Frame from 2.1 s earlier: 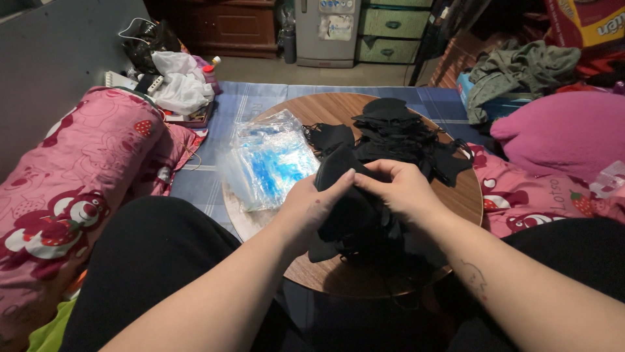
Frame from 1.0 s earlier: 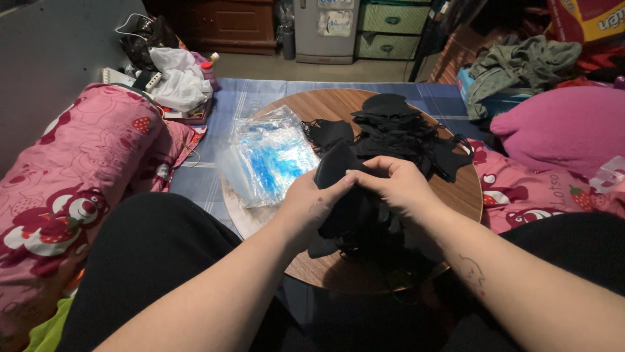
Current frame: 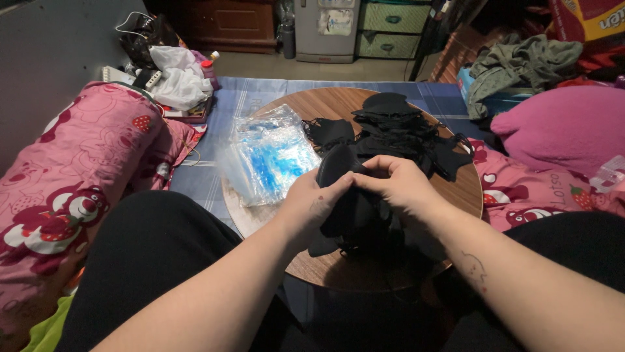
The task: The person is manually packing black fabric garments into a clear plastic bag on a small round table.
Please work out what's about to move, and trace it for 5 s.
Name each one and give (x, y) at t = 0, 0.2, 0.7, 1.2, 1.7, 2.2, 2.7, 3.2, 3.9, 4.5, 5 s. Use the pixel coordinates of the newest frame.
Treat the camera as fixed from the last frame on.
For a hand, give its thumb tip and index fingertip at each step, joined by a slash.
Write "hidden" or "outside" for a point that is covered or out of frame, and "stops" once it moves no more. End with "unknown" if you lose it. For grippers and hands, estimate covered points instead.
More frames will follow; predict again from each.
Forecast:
stack of black fabric masks: (345, 192) (345, 191) (323, 184) (320, 185) (322, 184) (318, 183) (319, 184) (319, 184) (320, 183) (337, 190) (350, 195)
black fabric mask: hidden hidden (369, 174) (374, 175) (386, 177) (399, 191) (382, 189) (386, 180) (385, 142) (359, 190) (358, 195)
left hand: (362, 168)/(349, 183) (352, 167)/(345, 180) (316, 163)/(314, 172) (312, 164)/(309, 173) (311, 163)/(307, 174) (312, 164)/(307, 174) (312, 166)/(307, 175) (312, 166)/(308, 175) (318, 163)/(314, 173) (369, 166)/(363, 187) (342, 145)/(353, 182)
right hand: (350, 180)/(356, 170) (350, 175)/(356, 170) (376, 198)/(388, 183) (400, 183)/(401, 179) (425, 186)/(434, 158) (415, 181)/(419, 155) (387, 208)/(400, 170) (387, 200)/(408, 169) (400, 127)/(403, 119) (353, 173)/(353, 150) (356, 174)/(356, 156)

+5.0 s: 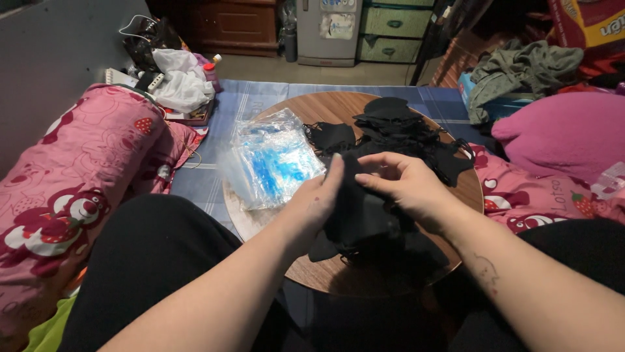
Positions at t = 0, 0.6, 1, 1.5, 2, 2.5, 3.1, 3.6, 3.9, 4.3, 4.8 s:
stack of black fabric masks: (352, 200) (353, 199) (353, 199) (354, 199) (351, 199) (334, 201) (327, 200) stops
left hand: (344, 151)/(355, 187) (380, 173)/(364, 190) (376, 174)/(361, 188) (368, 176)/(356, 190) (358, 171)/(349, 187) (333, 176)/(327, 188) (324, 177)/(319, 188) stops
right hand: (358, 179)/(358, 162) (357, 177)/(364, 169) (356, 180)/(364, 172) (355, 180)/(361, 176) (356, 177)/(358, 165) (378, 196)/(391, 179) (382, 200)/(397, 180) (385, 198)/(392, 173) (386, 201)/(384, 177) (385, 202)/(390, 171) (384, 200)/(391, 169)

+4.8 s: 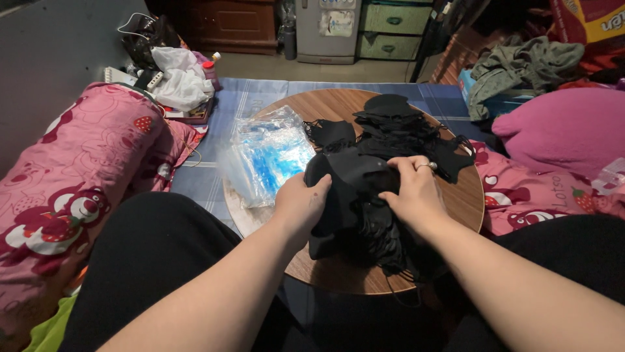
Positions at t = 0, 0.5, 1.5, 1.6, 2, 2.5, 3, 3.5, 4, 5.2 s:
stack of black fabric masks: (329, 196) (328, 196) (329, 197) (330, 197) (332, 196) (341, 198) (346, 197) (348, 196) (348, 196) (352, 198)
black fabric mask: (369, 172) (367, 174) (368, 178) (367, 177) (392, 153) (353, 196) (353, 194) hidden hidden hidden
left hand: (325, 173)/(319, 184) (325, 173)/(319, 183) (325, 176)/(320, 186) (326, 177)/(319, 186) (335, 174)/(327, 185) (338, 150)/(351, 181) (314, 140)/(345, 180) (370, 167)/(356, 181) (370, 169)/(357, 185) (355, 166)/(346, 186)
right hand: (384, 198)/(391, 167) (390, 191)/(393, 186) (382, 187)/(402, 175) (387, 181)/(397, 174) (416, 155)/(397, 143) (358, 187)/(362, 174) (357, 184)/(364, 175) (358, 182)/(362, 177) (351, 190)/(359, 178) (359, 198)/(360, 200)

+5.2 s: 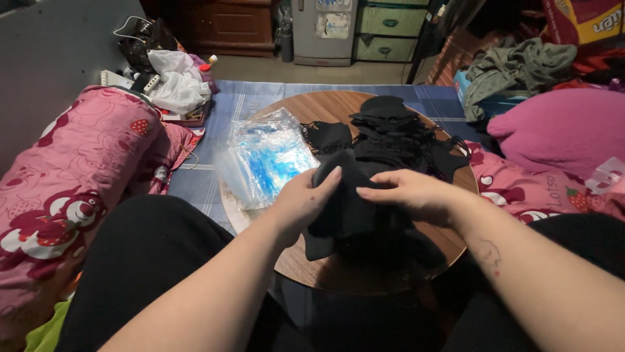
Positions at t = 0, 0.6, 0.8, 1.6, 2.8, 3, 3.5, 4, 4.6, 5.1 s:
stack of black fabric masks: (348, 198) (353, 204) (355, 203) (354, 206) (359, 217) (351, 215) (343, 214) (341, 212) (351, 200) (359, 182)
clear plastic bag with blue print: (269, 160) (269, 160) (273, 165) (272, 164) (285, 160) (293, 158) (302, 168) (306, 170) (299, 179) (301, 164)
left hand: (350, 166)/(341, 187) (271, 174)/(262, 186) (256, 180)/(242, 190) (258, 203)/(262, 206) (282, 198)/(281, 201) (298, 196)/(292, 191) (301, 194)/(312, 188) (274, 189)/(274, 169) (256, 187)/(253, 178) (251, 181)/(231, 176)
right hand: (355, 198)/(355, 200) (355, 194)/(359, 196) (352, 194)/(357, 197) (358, 197)/(363, 199) (353, 207)/(359, 201) (347, 212)/(353, 200) (340, 219)/(348, 204) (333, 212)/(341, 206) (349, 196)/(353, 187) (356, 173)/(369, 178)

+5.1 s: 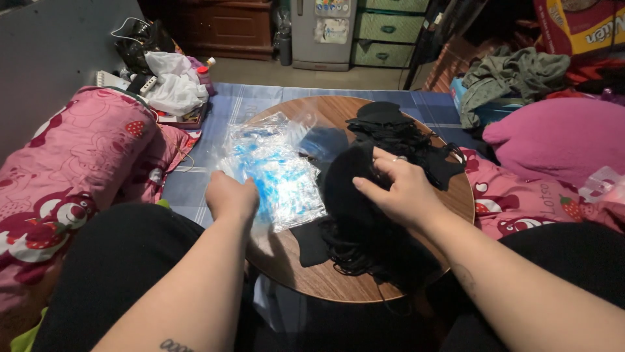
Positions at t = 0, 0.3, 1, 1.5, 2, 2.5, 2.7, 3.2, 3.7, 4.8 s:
stack of black fabric masks: (355, 190) (344, 200) (328, 222) (332, 218) (337, 229) (341, 233) (339, 231) (361, 206) (362, 196) (352, 177)
clear plastic bag with blue print: (298, 171) (304, 179) (297, 176) (274, 155) (310, 169) (320, 174) (323, 175) (332, 178) (336, 180) (345, 168)
left hand: (247, 186)/(227, 181) (300, 142)/(293, 168) (264, 157)/(272, 163) (281, 131)/(284, 138) (320, 158)/(323, 182) (320, 161)/(319, 186) (321, 161)/(322, 186) (328, 159)/(337, 159) (332, 162)/(342, 159) (381, 195)/(391, 179)
right hand: (353, 181)/(366, 186) (341, 201)/(353, 194) (338, 228)/(343, 217) (334, 222)/(338, 213) (349, 226)/(335, 178) (346, 237)/(332, 185) (345, 226)/(335, 189) (363, 186)/(345, 182) (358, 179)/(350, 192) (357, 168)/(353, 175)

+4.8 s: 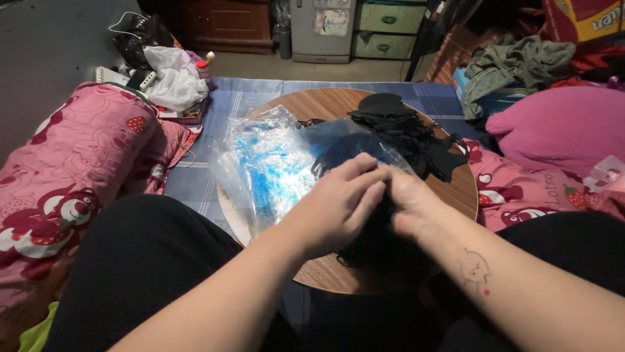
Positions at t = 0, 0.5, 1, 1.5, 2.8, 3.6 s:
stack of black fabric masks: (353, 171) (351, 169) (349, 168) (346, 193) (345, 186) (349, 181)
clear plastic bag with blue print: (347, 161) (348, 165) (354, 172) (357, 189) (354, 184) (346, 169)
left hand: (383, 189)/(393, 172) (384, 189)/(397, 166) (423, 222)/(425, 203) (323, 152)/(314, 162) (333, 164)/(321, 170) (342, 165)/(331, 165)
right hand: (359, 161)/(355, 169) (361, 164)/(359, 170) (347, 168)/(349, 173) (341, 174)/(344, 172) (398, 153)/(404, 153) (357, 182)/(361, 163)

